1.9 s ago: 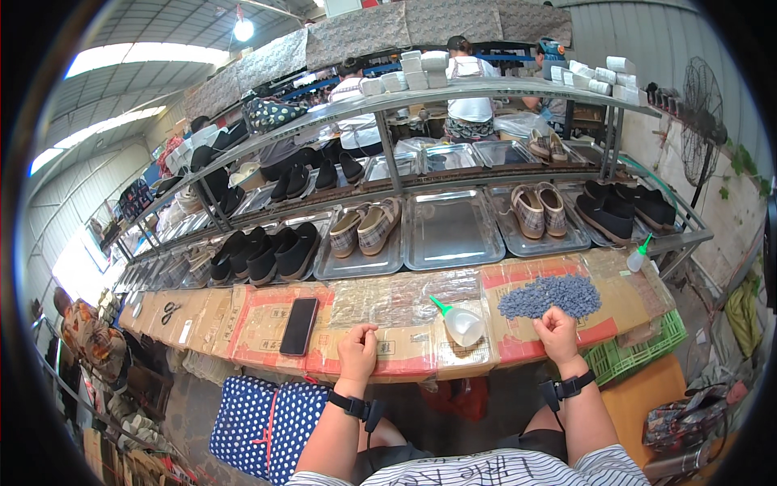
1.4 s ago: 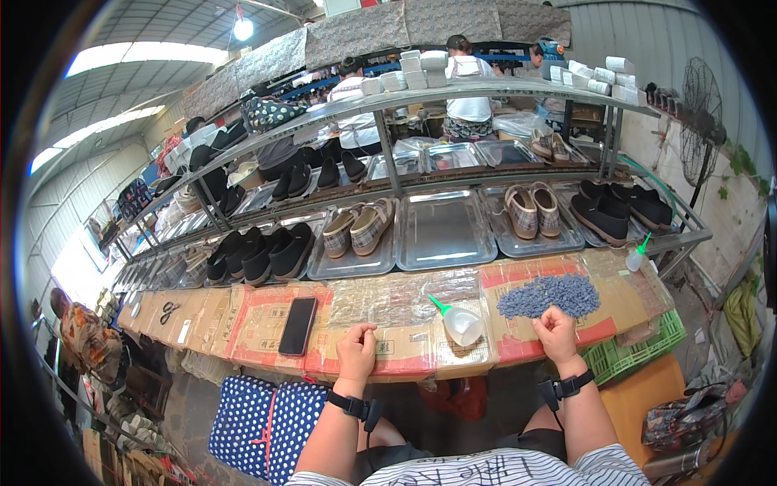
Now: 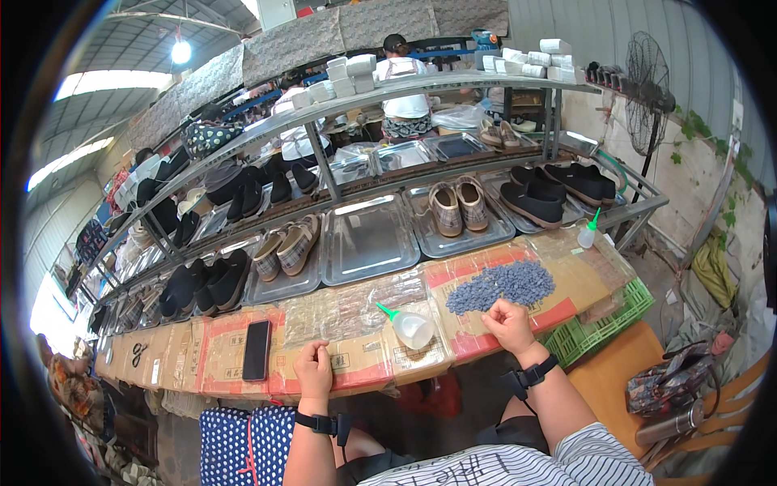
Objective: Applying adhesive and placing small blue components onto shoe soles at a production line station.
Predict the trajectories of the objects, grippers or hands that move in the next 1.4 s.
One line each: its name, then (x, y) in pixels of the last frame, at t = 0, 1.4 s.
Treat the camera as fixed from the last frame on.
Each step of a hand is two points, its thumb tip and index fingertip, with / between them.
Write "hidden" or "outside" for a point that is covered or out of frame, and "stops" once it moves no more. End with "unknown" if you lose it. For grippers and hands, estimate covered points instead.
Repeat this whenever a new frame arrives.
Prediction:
pair of black slip-on shoes with brown soles: (532, 198) (509, 192)
right hand: (483, 315)/(494, 321) (524, 207)/(531, 197)

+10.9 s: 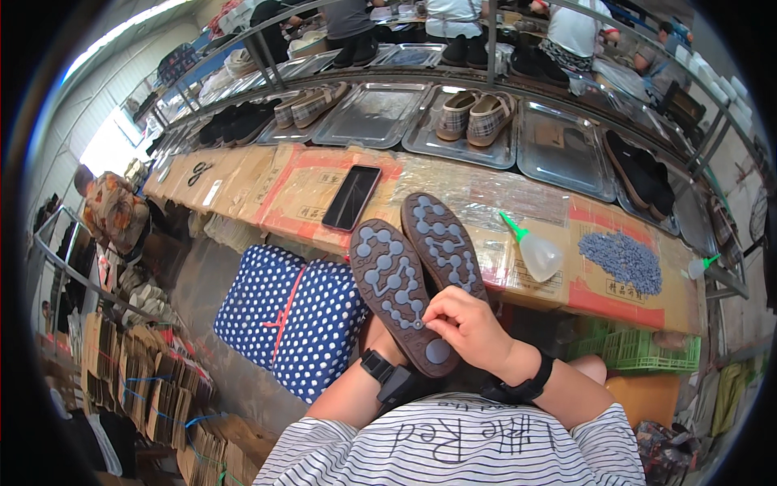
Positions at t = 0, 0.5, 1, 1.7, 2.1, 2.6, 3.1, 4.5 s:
pair of black slip-on shoes with brown soles: hidden hidden hidden (421, 282) (424, 284) (435, 284) (491, 210) (575, 137)
pair of black slip-on shoes with brown soles: (640, 175) (640, 175) (640, 175) (640, 175) (640, 175) (640, 175) (640, 175) (507, 225)
right hand: (434, 320)/(431, 316) (421, 325)/(420, 318) (447, 338)/(426, 326) (442, 340)/(425, 325) (437, 346)/(420, 324) (508, 323)/(495, 310) (588, 280)/(587, 269) (489, 296)/(513, 276)

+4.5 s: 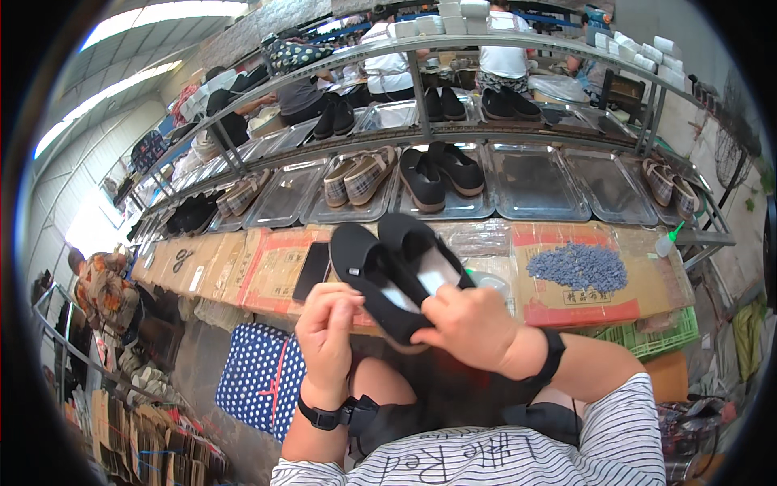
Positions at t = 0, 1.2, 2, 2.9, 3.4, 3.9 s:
pair of black slip-on shoes with brown soles: (398, 275) (382, 331) (385, 331) (387, 330) (390, 330) hidden
large glue bottle with green nozzle: (488, 286) (501, 315) (495, 334) (475, 354) (471, 356) (471, 334)
left hand: (340, 305)/(353, 303) (377, 318)/(389, 299) (381, 313)/(398, 296) (384, 316)/(403, 300) (386, 327)/(407, 312) unknown
right hand: (420, 339)/(437, 317) (495, 335)/(515, 289) (487, 354)/(508, 310) (474, 374)/(485, 324) (467, 379)/(480, 328) (479, 341)/(472, 309)

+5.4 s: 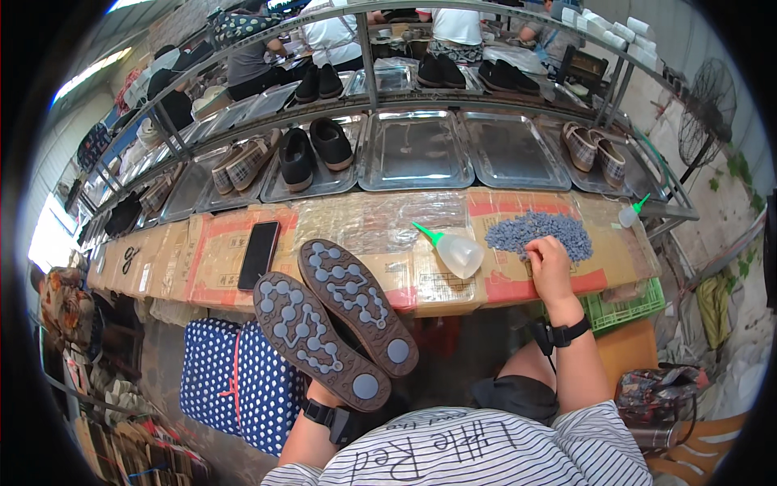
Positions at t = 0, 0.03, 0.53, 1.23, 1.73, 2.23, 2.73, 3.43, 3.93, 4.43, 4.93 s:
pair of black slip-on shoes with brown soles: (338, 323) (338, 323) (339, 325) (341, 324) (341, 323) (341, 325) (341, 326) (342, 327) (347, 322) (351, 323) (355, 322)
small blue sole insert: hidden hidden (520, 253) (386, 326) (387, 324) (392, 323) hidden hidden hidden hidden hidden
small blue sole insert: hidden hidden hidden hidden hidden hidden hidden (520, 244) (356, 363) stops
left hand: (349, 331)/(372, 322) (349, 331)/(372, 323) (350, 335)/(370, 326) (352, 337)/(368, 326) (357, 336)/(370, 326) (358, 344)/(369, 334) (361, 347)/(372, 337) (367, 343)/(374, 332) (364, 350)/(366, 340) (355, 340)/(358, 334) (353, 340)/(356, 333)
right hand: (526, 255)/(527, 252) (528, 255)/(529, 252) (524, 257)/(524, 253) (389, 325)/(389, 321) (401, 331)/(393, 322) (418, 332)/(395, 322) (493, 281)/(495, 278) (518, 249)/(520, 248) (366, 360)/(363, 357) (362, 363)/(360, 357) (385, 380)/(362, 360)

